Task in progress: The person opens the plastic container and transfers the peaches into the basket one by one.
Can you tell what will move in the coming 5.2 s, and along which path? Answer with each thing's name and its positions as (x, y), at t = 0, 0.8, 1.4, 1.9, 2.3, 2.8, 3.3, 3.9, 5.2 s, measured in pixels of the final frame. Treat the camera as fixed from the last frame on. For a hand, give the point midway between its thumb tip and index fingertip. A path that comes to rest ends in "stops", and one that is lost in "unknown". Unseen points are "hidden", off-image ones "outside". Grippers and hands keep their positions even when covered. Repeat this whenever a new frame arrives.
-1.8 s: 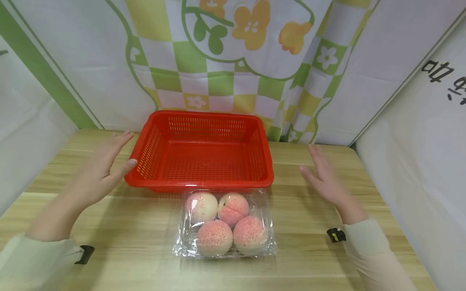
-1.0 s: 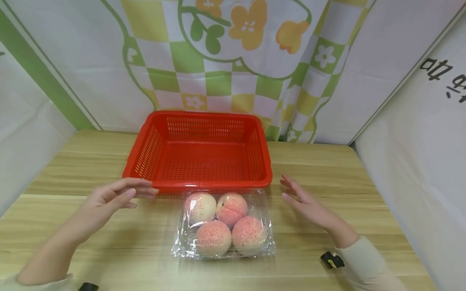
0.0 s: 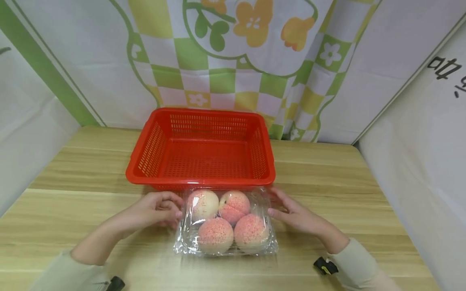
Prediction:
clear plastic clamshell container: (226, 221) (236, 224) stops
left hand: (178, 209) (188, 213) (183, 231) (183, 238) (184, 238) (185, 238) stops
right hand: (259, 195) (269, 198) (246, 208) (211, 238) (200, 238) (199, 237) (196, 237) (198, 238) (197, 231)

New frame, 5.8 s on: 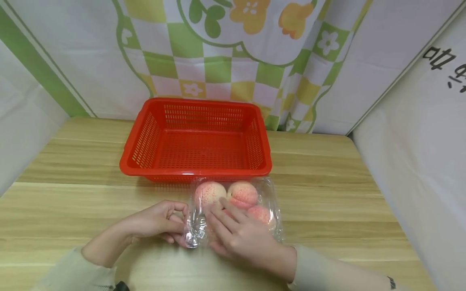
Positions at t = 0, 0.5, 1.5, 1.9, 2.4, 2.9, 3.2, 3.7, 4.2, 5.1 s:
clear plastic clamshell container: (233, 213) (233, 213) (233, 212) (232, 213) (233, 213) (233, 213) (233, 213) (232, 214) (234, 216) (244, 217)
left hand: (184, 225) (184, 225) (187, 224) (184, 224) (182, 225) (184, 226) (183, 226) (184, 226) (184, 228) (193, 244)
right hand: (202, 225) (232, 223) (253, 217) (255, 220) (255, 220) (259, 216) (261, 211) (261, 207) (263, 190) (277, 152)

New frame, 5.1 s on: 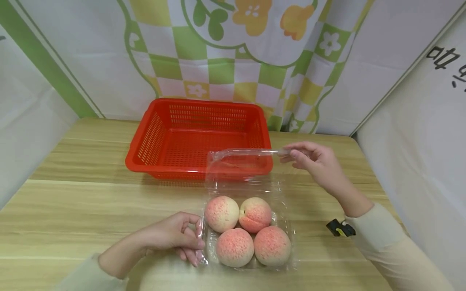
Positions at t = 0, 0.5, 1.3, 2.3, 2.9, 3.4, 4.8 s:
clear plastic clamshell container: (247, 215) (249, 216) (259, 217) stops
left hand: (196, 240) (198, 244) (210, 248) (213, 248) (210, 244) (207, 224) (238, 219)
right hand: (279, 151) (276, 144) (283, 140) (288, 201) (288, 206) stops

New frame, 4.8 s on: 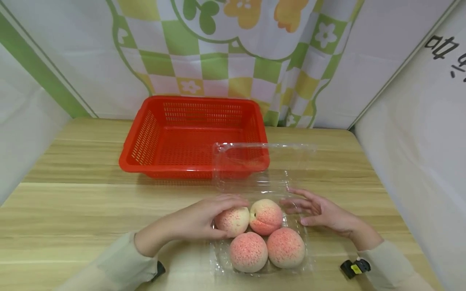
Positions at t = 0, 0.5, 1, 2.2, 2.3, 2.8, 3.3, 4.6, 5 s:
pale yellow peach with pink blush: (232, 219) (233, 220) (234, 218) (227, 209) (225, 207) (210, 201) (193, 190) (174, 149) (176, 146)
left hand: (234, 217) (234, 220) (233, 218) (227, 208) (225, 207) (209, 201) (189, 191) (173, 147) (176, 145)

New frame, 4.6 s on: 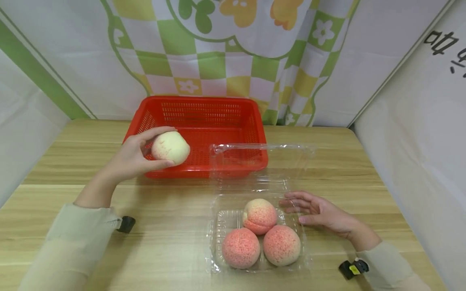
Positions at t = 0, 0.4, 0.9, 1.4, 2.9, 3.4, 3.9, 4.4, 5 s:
pale yellow peach with pink blush: (171, 149) (173, 146) (178, 152) (179, 157) (175, 159) stops
left hand: (171, 147) (174, 145) (178, 150) (179, 156) (169, 140) (166, 168) (203, 191) (211, 207) (232, 230)

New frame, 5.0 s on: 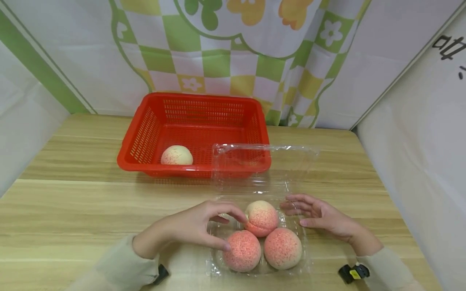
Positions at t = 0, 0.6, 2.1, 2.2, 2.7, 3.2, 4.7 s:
pink speckled peach: (242, 251) (242, 251) (240, 252) (240, 251) (239, 249) (233, 236) (199, 203)
left hand: (233, 232) (237, 241) (236, 249) (236, 249) (235, 243) (228, 232) (194, 201)

